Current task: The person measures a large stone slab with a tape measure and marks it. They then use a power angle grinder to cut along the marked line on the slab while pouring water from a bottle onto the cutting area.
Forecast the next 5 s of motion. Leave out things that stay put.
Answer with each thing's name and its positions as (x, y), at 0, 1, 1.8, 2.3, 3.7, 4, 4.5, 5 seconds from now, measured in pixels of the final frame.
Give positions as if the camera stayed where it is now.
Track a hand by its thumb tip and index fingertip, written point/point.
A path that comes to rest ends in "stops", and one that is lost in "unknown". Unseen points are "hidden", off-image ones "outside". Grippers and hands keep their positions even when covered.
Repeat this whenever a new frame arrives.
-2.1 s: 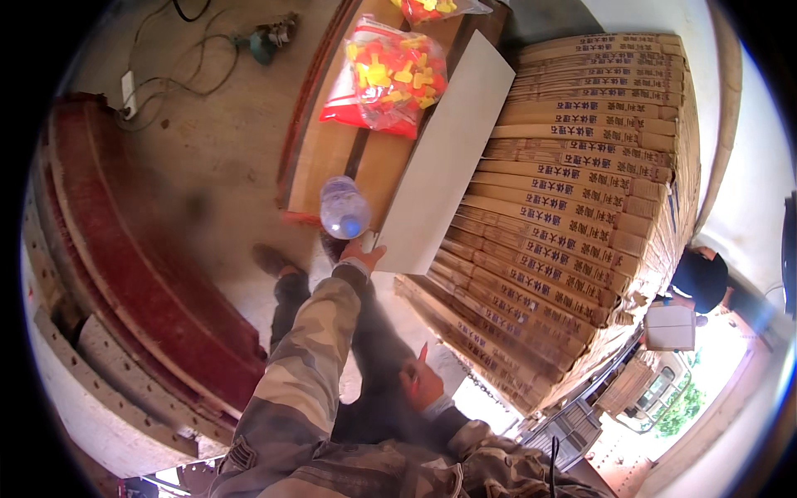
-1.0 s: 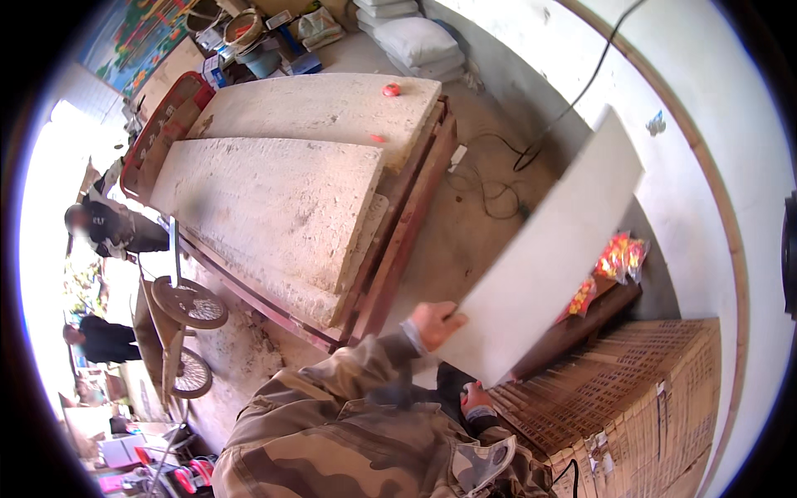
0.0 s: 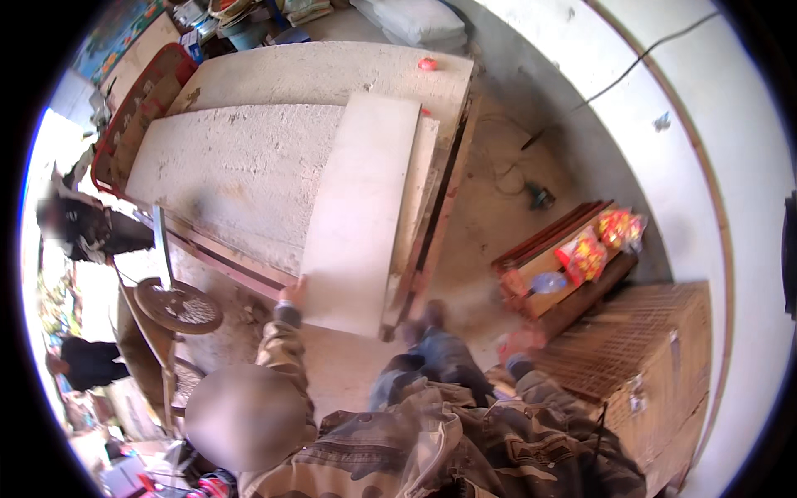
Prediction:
red marker pen: (488, 342) (393, 299) (384, 286) stops
left hand: (313, 280)/(305, 285) (313, 251)/(309, 266) (315, 249)/(310, 263) stops
right hand: (504, 346)/(511, 339) (386, 292)/(394, 300) (376, 279)/(386, 275) stops

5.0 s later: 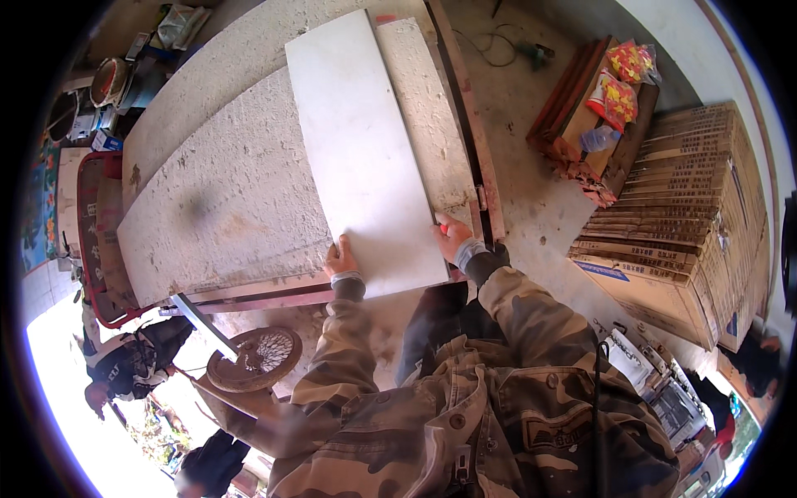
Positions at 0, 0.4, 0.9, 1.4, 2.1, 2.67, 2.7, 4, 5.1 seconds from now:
white rectangular tile: (362, 149) (362, 150) (363, 151) (361, 151) (365, 140) (365, 140) (365, 140) (367, 156) (649, 118)
red marker pen: (443, 229) (443, 229) (443, 228) (481, 245) (400, 28) (389, 43) (390, 49) (543, 272) (670, 236)
left hand: (343, 235)/(345, 246) (343, 236)/(345, 245) (342, 236)/(343, 247) (372, 192)/(335, 162) (393, 187)/(364, 142) (393, 187)/(364, 142) (392, 187)/(363, 142) (335, 232)/(327, 247) (599, 158)/(585, 170)
right hand: (431, 226)/(435, 213) (432, 227)/(435, 214) (431, 227)/(435, 214) (473, 230)/(473, 228) (400, 28)/(401, 22) (394, 44)/(394, 40) (394, 52)/(395, 47) (540, 290)/(534, 284) (662, 245)/(662, 239)

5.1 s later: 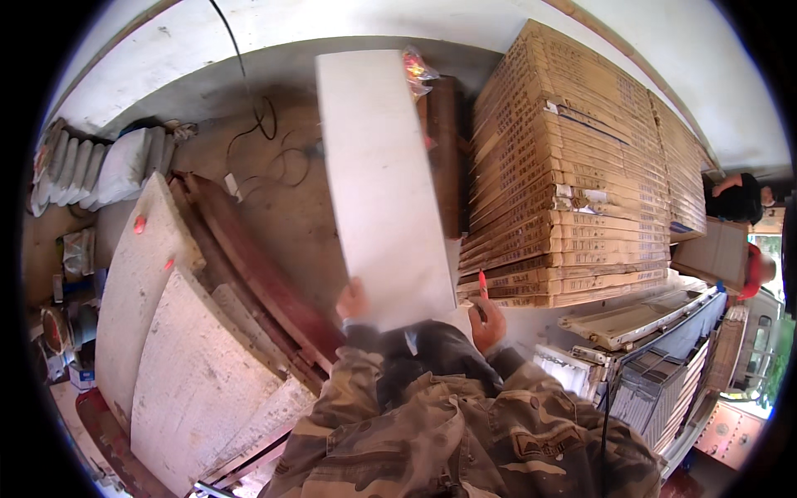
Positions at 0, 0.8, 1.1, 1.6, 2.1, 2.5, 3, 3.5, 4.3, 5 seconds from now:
white rectangular tile: (384, 189) (444, 178) (443, 178) (445, 162) stops
red marker pen: (483, 289) (454, 213) (449, 204) (447, 221) (351, 185) (260, 204) (185, 188) (228, 164) (402, 193) (397, 181)
red marker cap: (169, 264) (169, 264) (169, 264) (169, 264) (173, 262) (175, 260) (170, 204) (199, 170) (391, 185) (386, 179)
left hand: (356, 278)/(360, 289) (429, 227)/(425, 232) (432, 245)/(422, 243) (357, 307)/(355, 312) (173, 265)/(170, 262) (179, 260)/(176, 259) (172, 208)/(173, 204) (204, 176)/(206, 175) (320, 250)/(317, 261) (302, 269)/(298, 273)
right hand: (473, 309)/(473, 301) (449, 230)/(448, 223) (445, 220)/(444, 214) (445, 232)/(442, 225) (354, 195)/(351, 180) (263, 207)/(264, 202) (191, 182)/(192, 178) (227, 165)/(228, 155) (405, 197)/(408, 196) (395, 192)/(401, 185)

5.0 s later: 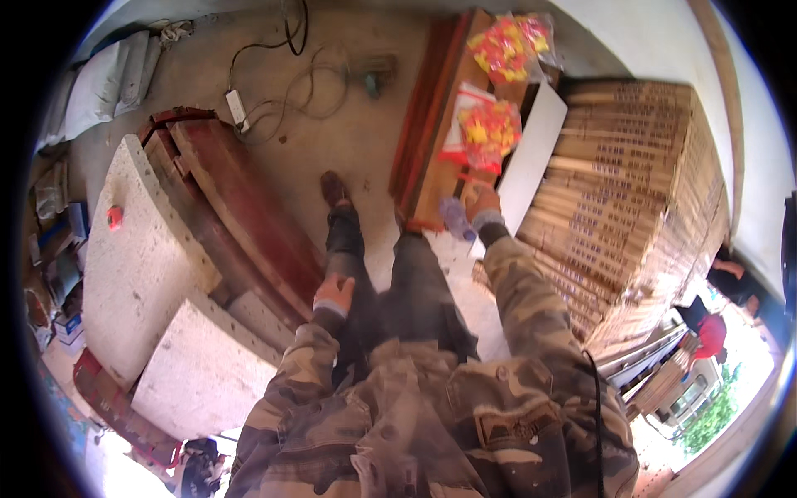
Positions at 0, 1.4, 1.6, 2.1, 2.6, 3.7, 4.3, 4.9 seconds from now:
teal power cutter: (375, 75) (332, 169) (333, 232) (353, 322) (338, 393) (180, 321) (174, 306) (175, 305)
left hand: (349, 282)/(341, 280) (354, 258)/(350, 262) (369, 302)/(367, 301) (389, 382)/(394, 375) (351, 412)/(351, 410) (256, 397)/(226, 395) unknown
right hand: (469, 198)/(476, 187) (338, 178)/(344, 159) (338, 223)/(341, 213) (338, 309)/(349, 303) (329, 392)/(334, 389) (170, 328)/(175, 331) (159, 317)/(165, 315) (160, 315)/(166, 318)

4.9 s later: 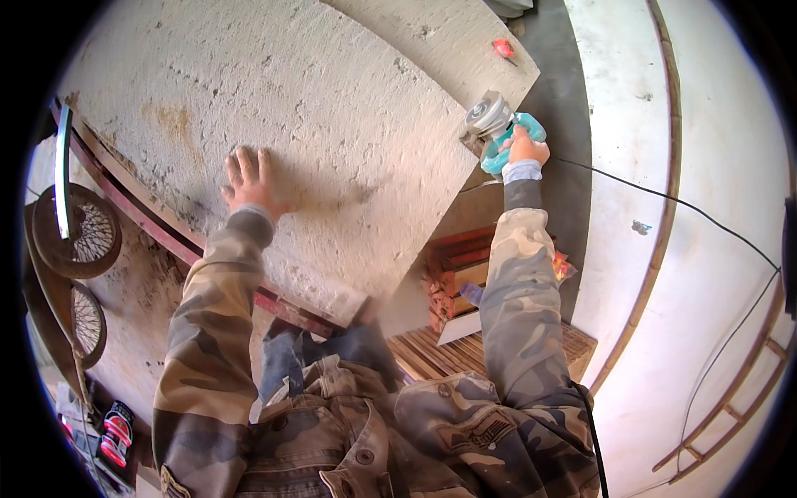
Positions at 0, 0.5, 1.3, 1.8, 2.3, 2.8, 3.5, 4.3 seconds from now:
teal power cutter: (501, 132) (496, 136) (486, 157) (474, 174) (462, 194) (449, 212) (436, 240) (417, 268)
left hand: (286, 208)/(262, 151) (287, 207)/(263, 150) (288, 204)/(264, 147) (290, 202)/(265, 145) (291, 198)/(266, 143) (290, 194)/(268, 141) (285, 167)/(268, 142) unknown
right hand: (517, 124)/(516, 132) (515, 129)/(514, 137) (507, 149)/(505, 156) (498, 165)/(496, 170) (488, 183)/(488, 187) (478, 201)/(476, 209) (463, 229)/(460, 233) (443, 260)/(440, 259)

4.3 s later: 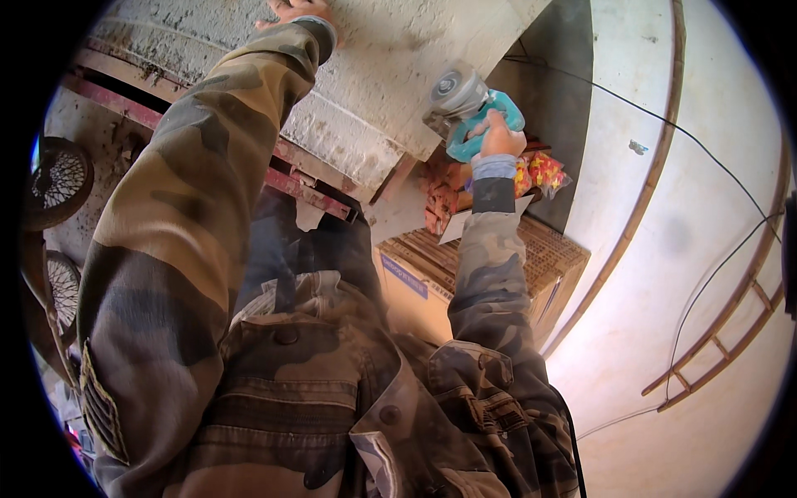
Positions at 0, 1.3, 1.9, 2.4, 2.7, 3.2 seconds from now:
teal power cutter: (472, 112) (440, 158) (485, 113) (486, 56) (478, 33) (474, 25)
right hand: (493, 112)/(489, 111) (456, 159)/(454, 161) (514, 118)/(514, 124) (532, 58)/(523, 58) (522, 27)/(517, 26) (484, 143)/(477, 145)

